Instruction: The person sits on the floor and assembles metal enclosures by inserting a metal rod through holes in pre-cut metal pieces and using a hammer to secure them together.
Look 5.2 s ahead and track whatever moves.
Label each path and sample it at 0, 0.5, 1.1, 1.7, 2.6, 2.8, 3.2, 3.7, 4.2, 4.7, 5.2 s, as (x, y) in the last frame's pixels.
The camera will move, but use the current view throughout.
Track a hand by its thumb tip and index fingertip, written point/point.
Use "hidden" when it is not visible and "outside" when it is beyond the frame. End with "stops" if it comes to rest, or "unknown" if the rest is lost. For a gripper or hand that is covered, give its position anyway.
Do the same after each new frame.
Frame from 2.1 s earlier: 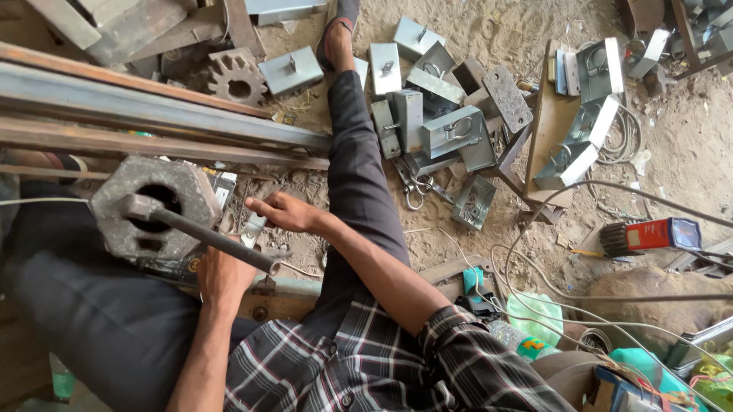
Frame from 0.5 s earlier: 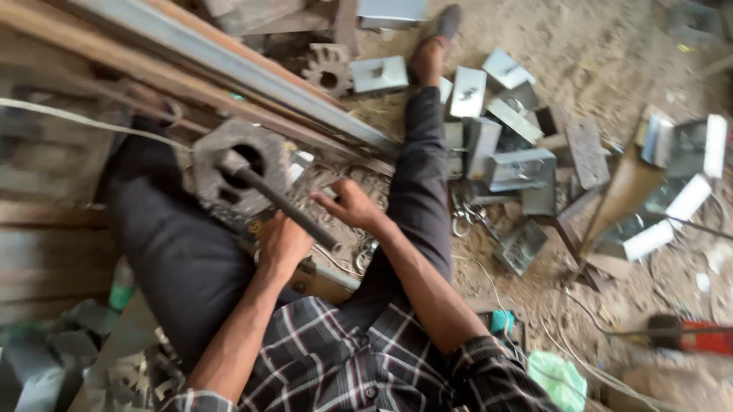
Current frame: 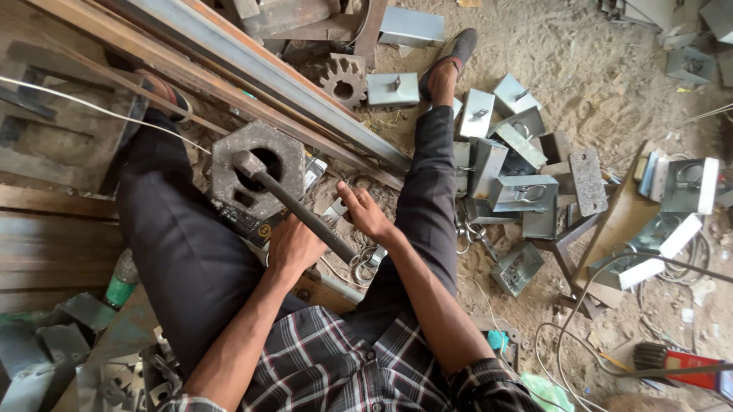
small metal latch plates with hole: (334, 212) (337, 210) (338, 203) (334, 200) (339, 198) (337, 198) (332, 210) (334, 202) (346, 198) (333, 209) (335, 209)
left hand: (326, 229)/(315, 233) (331, 229)/(318, 231) (328, 226)/(317, 228) (331, 219)/(314, 226) (329, 212)/(315, 220) (329, 212)/(314, 221) (325, 217)/(314, 230) (329, 214)/(314, 219) (342, 211)/(326, 215) (340, 218)/(323, 218) (343, 216)/(323, 220)
right hand: (342, 185)/(355, 213) (344, 183)/(341, 209) (332, 192)/(348, 213) (363, 191)/(351, 168) (361, 199)/(344, 176) (340, 204)/(338, 189) (339, 208)/(348, 201) (342, 192)/(344, 198) (359, 180)/(355, 198) (346, 205)/(353, 204) (345, 198)/(346, 205)

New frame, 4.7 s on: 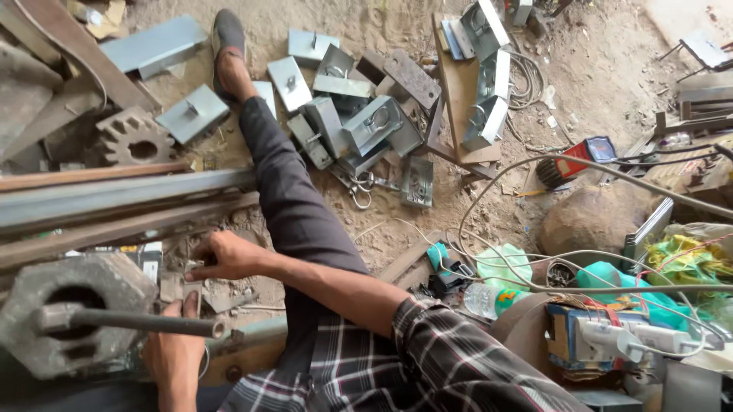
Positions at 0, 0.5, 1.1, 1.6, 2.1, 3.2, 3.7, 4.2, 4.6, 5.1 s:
small metal latch plates with hole: (181, 288) (185, 286) (185, 289) (166, 303) (169, 290) stops
left hand: (194, 291)/(183, 302) (194, 287)/(185, 304) (194, 297)/(194, 312) (179, 308)/(184, 324) (171, 303)/(171, 321) (166, 302)/(168, 314) (165, 303)/(172, 318) (167, 302)/(175, 319) (168, 300)/(169, 313) (167, 300)/(168, 315)
right hand: (188, 275)/(200, 265) (182, 271)/(196, 271) (179, 268)/(193, 275) (160, 286)/(190, 271) (159, 273)/(179, 282) (153, 271)/(185, 280) (153, 279)/(173, 273) (147, 280)/(172, 273) (154, 271)/(192, 273) (152, 272)/(183, 276)

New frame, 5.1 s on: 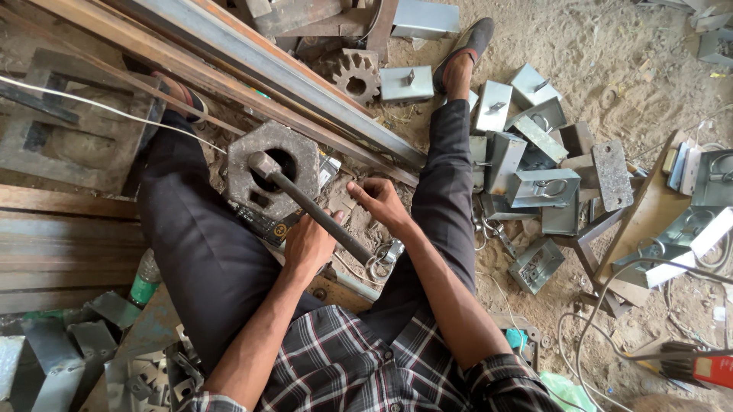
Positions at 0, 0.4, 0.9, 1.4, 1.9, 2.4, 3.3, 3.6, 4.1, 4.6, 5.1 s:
left hand: (341, 213)/(328, 222) (339, 214)/(328, 227) (347, 211)/(334, 226) (341, 211)/(328, 213) (345, 217)/(330, 225) (336, 220)/(324, 228) (338, 222)/(325, 233) (337, 222)/(326, 238) (337, 222)/(326, 236) (337, 222)/(327, 233) (332, 220)/(321, 228)
right hand: (349, 187)/(355, 204) (348, 188)/(356, 203) (359, 186)/(361, 201) (362, 191)/(362, 206) (356, 200)/(361, 212) (346, 201)/(360, 215) stops

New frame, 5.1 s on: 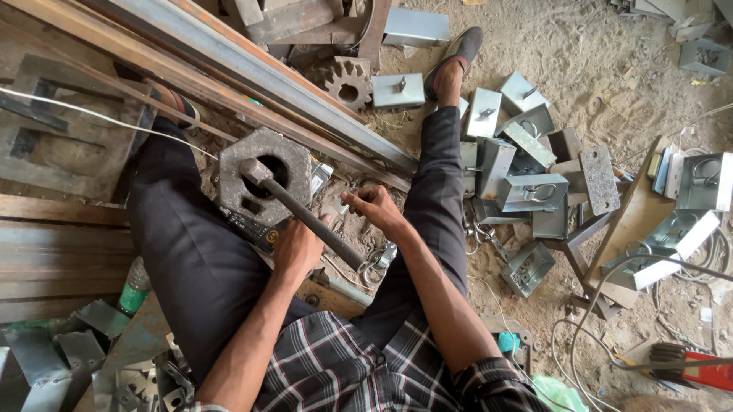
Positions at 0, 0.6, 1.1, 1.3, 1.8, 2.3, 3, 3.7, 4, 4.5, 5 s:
small metal latch plates with hole: (337, 209) (325, 213) (326, 212) (326, 212) (311, 243) (226, 341) (103, 381) (93, 386) (91, 386) (96, 385) (104, 397)
left hand: (326, 215)/(315, 223) (335, 229)/(314, 219) (329, 228)/(312, 223) (330, 228)/(314, 222) (329, 249)/(314, 251) (241, 342)/(220, 353) (125, 380)/(111, 376) (119, 390)/(112, 384) (116, 387)/(106, 384) (124, 390)/(110, 386) (127, 402)/(117, 391)
right hand: (342, 195)/(348, 210) (333, 217)/(332, 213) (333, 223)/(334, 218) (333, 221)/(334, 218) (335, 239)/(325, 217) (342, 231)/(340, 218) (347, 215)/(344, 204) (343, 217)/(342, 210) stops

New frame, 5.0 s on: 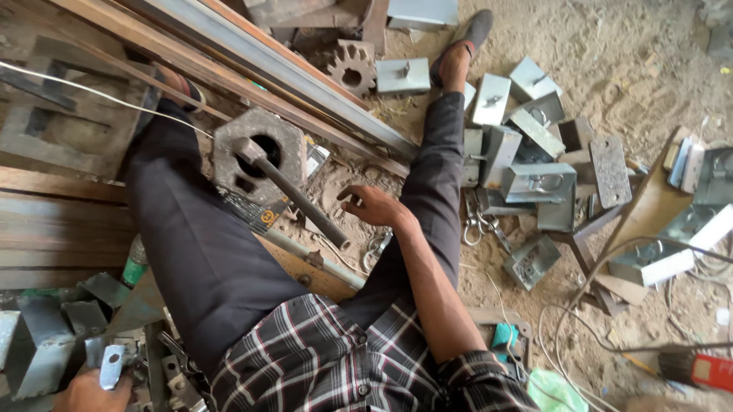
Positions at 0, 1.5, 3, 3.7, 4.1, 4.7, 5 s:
small metal latch plates with hole: (112, 366) (120, 344) stops
left hand: (134, 373)/(125, 363) (177, 380)/(168, 377) (337, 230)/(346, 216) (337, 226)/(348, 212) (335, 234)/(354, 217) (342, 227)/(353, 216) (329, 231)/(345, 211)

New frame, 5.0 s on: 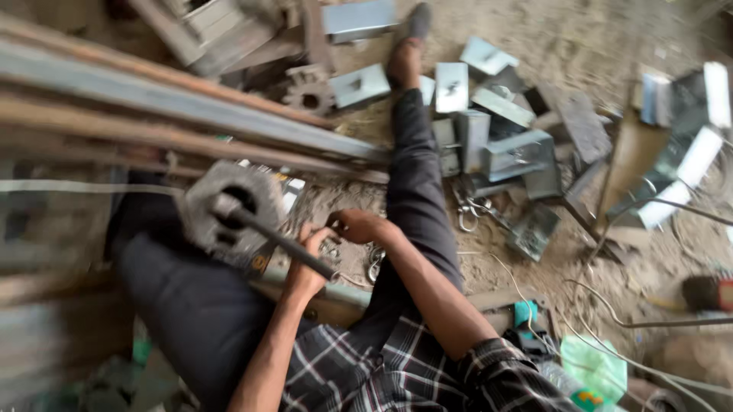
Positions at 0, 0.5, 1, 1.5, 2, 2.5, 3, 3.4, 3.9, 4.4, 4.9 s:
thin metal pin: hidden hidden hidden hidden hidden hidden hidden hidden (339, 249) (350, 233) (351, 232)
left hand: (319, 257)/(328, 234) (316, 257)/(322, 241) (317, 258)/(323, 242) (313, 256)/(318, 234) (312, 256)/(312, 238) (364, 292)/(371, 272) (333, 268)/(325, 250) (344, 266)/(338, 249) (347, 255)/(342, 240) (355, 236)/(354, 231) (358, 235)/(357, 230)
right hand: (330, 233)/(326, 226) (324, 236)/(318, 227) (327, 236)/(319, 227) (324, 237)/(323, 228) (325, 237)/(321, 229) (322, 213)/(316, 208) (346, 184)/(341, 178) (469, 154)/(472, 144) (458, 230)/(461, 224) (470, 213)/(485, 204) (465, 195)/(468, 201)

